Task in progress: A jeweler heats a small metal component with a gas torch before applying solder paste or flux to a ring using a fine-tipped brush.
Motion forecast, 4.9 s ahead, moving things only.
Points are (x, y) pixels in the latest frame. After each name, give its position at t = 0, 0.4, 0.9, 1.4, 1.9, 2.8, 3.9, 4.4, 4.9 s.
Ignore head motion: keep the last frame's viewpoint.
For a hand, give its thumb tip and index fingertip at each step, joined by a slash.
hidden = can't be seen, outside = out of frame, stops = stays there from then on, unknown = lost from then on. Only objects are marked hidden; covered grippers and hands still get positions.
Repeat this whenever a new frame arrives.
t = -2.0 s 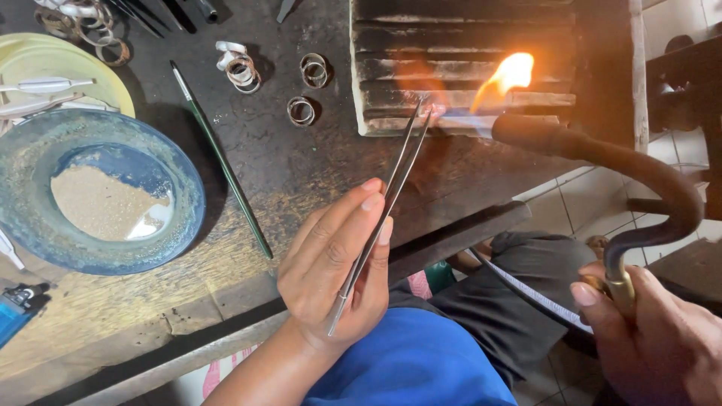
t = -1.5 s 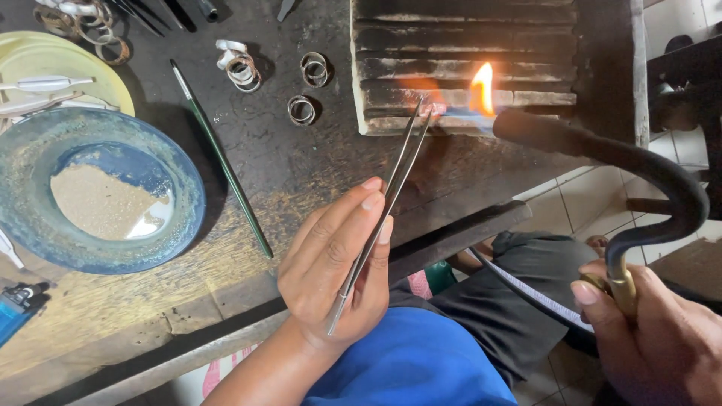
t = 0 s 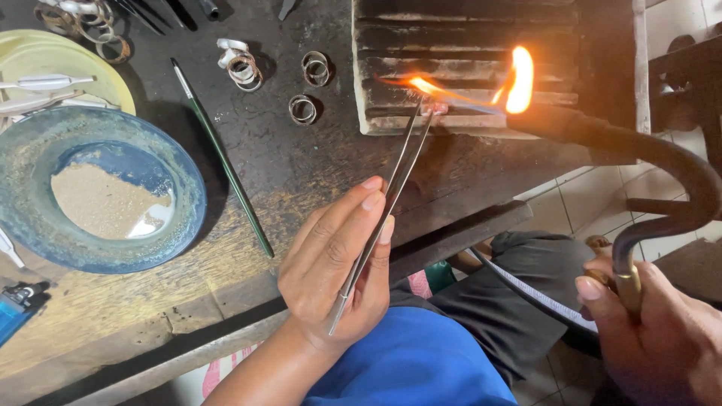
gas torch with curved black neck: (694, 176) (719, 163) outside (698, 183) (696, 184) (716, 193) (705, 191) (707, 187) (702, 185)
left hand: (385, 221)/(379, 200) (375, 222)/(366, 204) (373, 218)/(363, 199) (375, 220)/(369, 196) stops
right hand: (591, 286)/(596, 266) (607, 278)/(607, 270) (624, 276)/(622, 266) (614, 286)/(622, 268) (611, 288)/(617, 272) (622, 292)/(631, 270) (616, 289)/(625, 271) stops

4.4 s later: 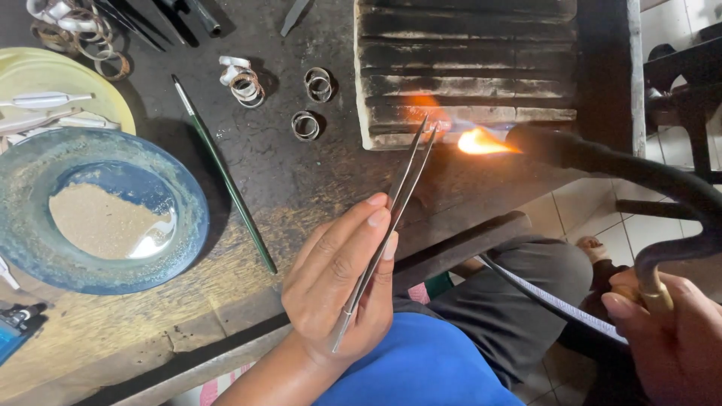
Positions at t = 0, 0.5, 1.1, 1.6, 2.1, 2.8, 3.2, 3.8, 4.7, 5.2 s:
gas torch with curved black neck: (702, 203) (697, 201) (705, 194) (684, 200) (695, 198) (696, 200) (693, 200) (693, 200) (695, 195) (700, 194)
right hand: (614, 299)/(622, 280) (610, 302)/(620, 279) (612, 296)/(620, 275) (607, 301)/(605, 286) (607, 302)/(607, 286) (605, 303)/(606, 288) (605, 302)/(607, 286) (604, 300)/(607, 287) (602, 298)/(608, 281) (606, 299)/(602, 290)

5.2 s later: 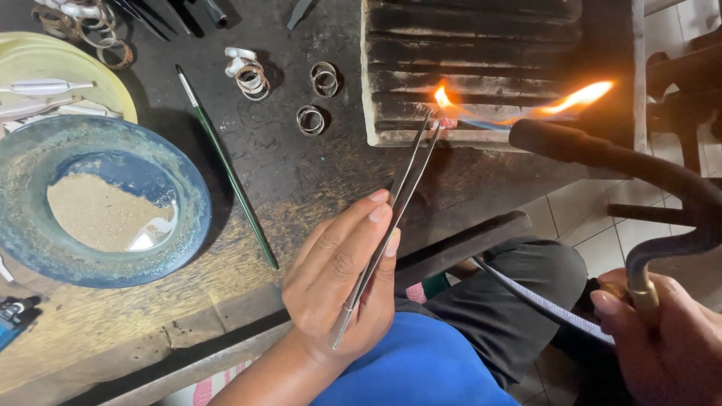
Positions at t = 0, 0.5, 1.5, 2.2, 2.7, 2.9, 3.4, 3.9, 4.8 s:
right hand: (606, 298)/(602, 289) (606, 300)/(609, 289) (614, 301)/(614, 287) (609, 300)/(613, 286) (613, 303)/(614, 291) (613, 305)/(618, 286) (613, 303)/(616, 287) stops

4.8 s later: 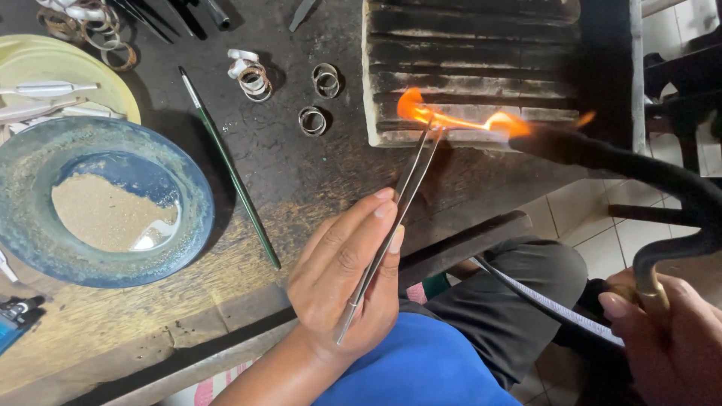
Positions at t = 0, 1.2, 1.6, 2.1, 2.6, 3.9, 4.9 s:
gas torch with curved black neck: (704, 198) (687, 209) (693, 208) (692, 207) (692, 206) (684, 203) (706, 200)

